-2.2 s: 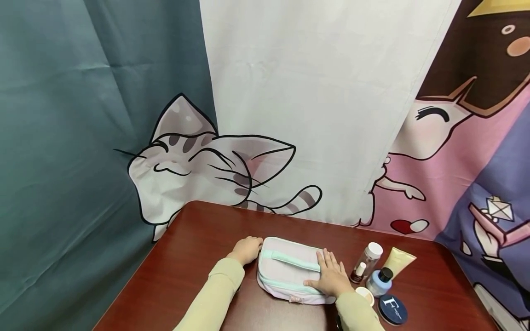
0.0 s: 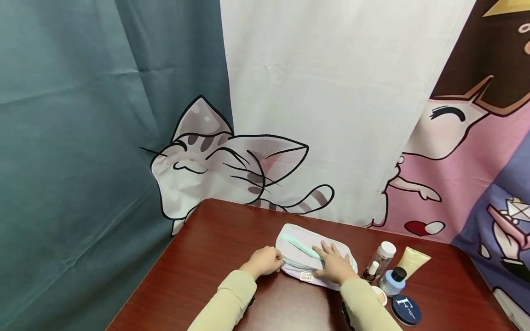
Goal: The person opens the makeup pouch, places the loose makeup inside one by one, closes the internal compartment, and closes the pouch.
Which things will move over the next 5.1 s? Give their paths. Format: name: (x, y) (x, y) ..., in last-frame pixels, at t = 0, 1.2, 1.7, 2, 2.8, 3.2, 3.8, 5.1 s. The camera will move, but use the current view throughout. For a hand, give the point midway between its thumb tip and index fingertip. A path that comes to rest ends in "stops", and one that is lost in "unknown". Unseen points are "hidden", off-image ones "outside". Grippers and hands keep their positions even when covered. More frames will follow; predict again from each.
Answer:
left hand: (279, 267) (298, 275) (306, 276) (310, 276) (309, 276) (296, 268) (294, 253) (295, 272)
right hand: (313, 263) (335, 267) (335, 266) (334, 266) (333, 267) (329, 267) (325, 278) (319, 273)

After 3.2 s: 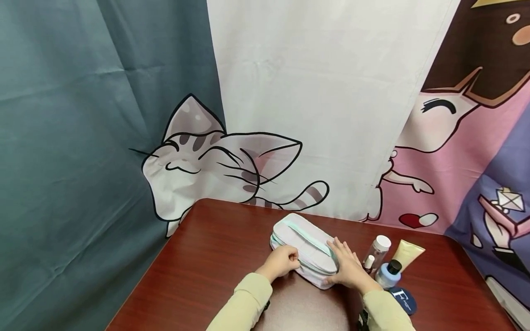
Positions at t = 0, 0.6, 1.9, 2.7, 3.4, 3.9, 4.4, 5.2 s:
left hand: (293, 266) (290, 250) (292, 270) (292, 273) (279, 257) (286, 264) (296, 266) (295, 268)
right hand: (325, 263) (322, 274) (316, 269) (326, 271) (313, 252) (309, 253) (314, 251) (318, 246)

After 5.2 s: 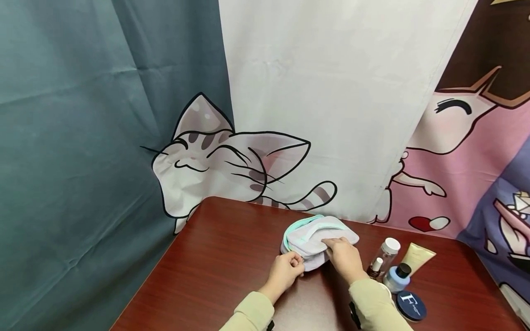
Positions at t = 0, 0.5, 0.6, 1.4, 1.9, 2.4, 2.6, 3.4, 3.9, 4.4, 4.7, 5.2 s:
pale pink makeup pouch with mint handle: (316, 242) (317, 241) (317, 241) (319, 240) (315, 254) (319, 257) (319, 256) (316, 257) (315, 252) (319, 252) stops
left hand: (301, 269) (308, 268) (309, 268) (311, 266) (290, 245) (294, 256) (298, 261) (291, 258) (275, 243) (281, 249) (283, 250) (287, 239)
right hand: (325, 247) (322, 247) (322, 247) (325, 249) (330, 259) (317, 254) (313, 256) (315, 266) (327, 260) (333, 261) stops

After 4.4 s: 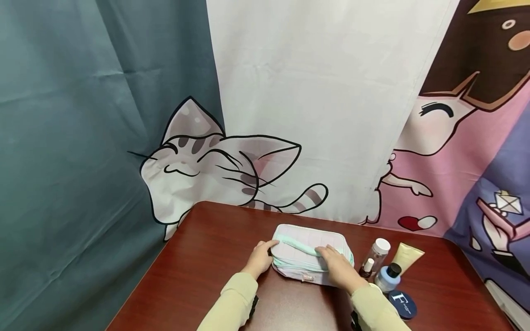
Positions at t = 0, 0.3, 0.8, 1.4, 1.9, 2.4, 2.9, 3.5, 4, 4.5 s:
small dark red bottle with white cap: (367, 268) (367, 268) (367, 268) (366, 270) (363, 272) (362, 266) (324, 232) (310, 223) (305, 224) (296, 224)
left hand: (273, 252) (276, 254) (279, 242) (280, 220) (281, 217) (282, 216) (283, 218) stops
right hand: (325, 263) (326, 263) (328, 262) (371, 261) (371, 265) (367, 260) (329, 232) (314, 224) (309, 224) (301, 223)

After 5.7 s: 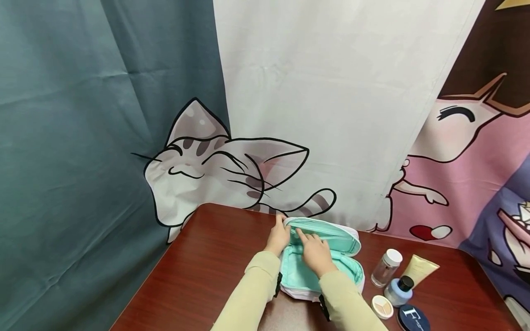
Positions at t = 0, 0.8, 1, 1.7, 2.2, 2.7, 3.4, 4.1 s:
small round white concealer pot: hidden hidden hidden (378, 309) (371, 300) (338, 244) (314, 230) (312, 235)
right hand: (300, 242) (303, 247) (319, 246) (373, 300) (370, 297) (334, 241) (316, 234) (313, 238)

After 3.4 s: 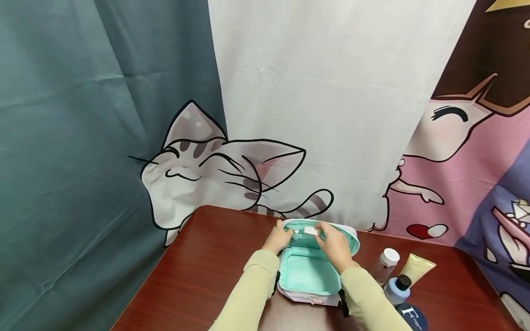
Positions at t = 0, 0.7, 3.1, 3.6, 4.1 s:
round navy compact with letter F: (412, 319) (412, 319) (410, 320) (409, 305) (407, 287)
right hand: (314, 234) (311, 238) (407, 321) unknown

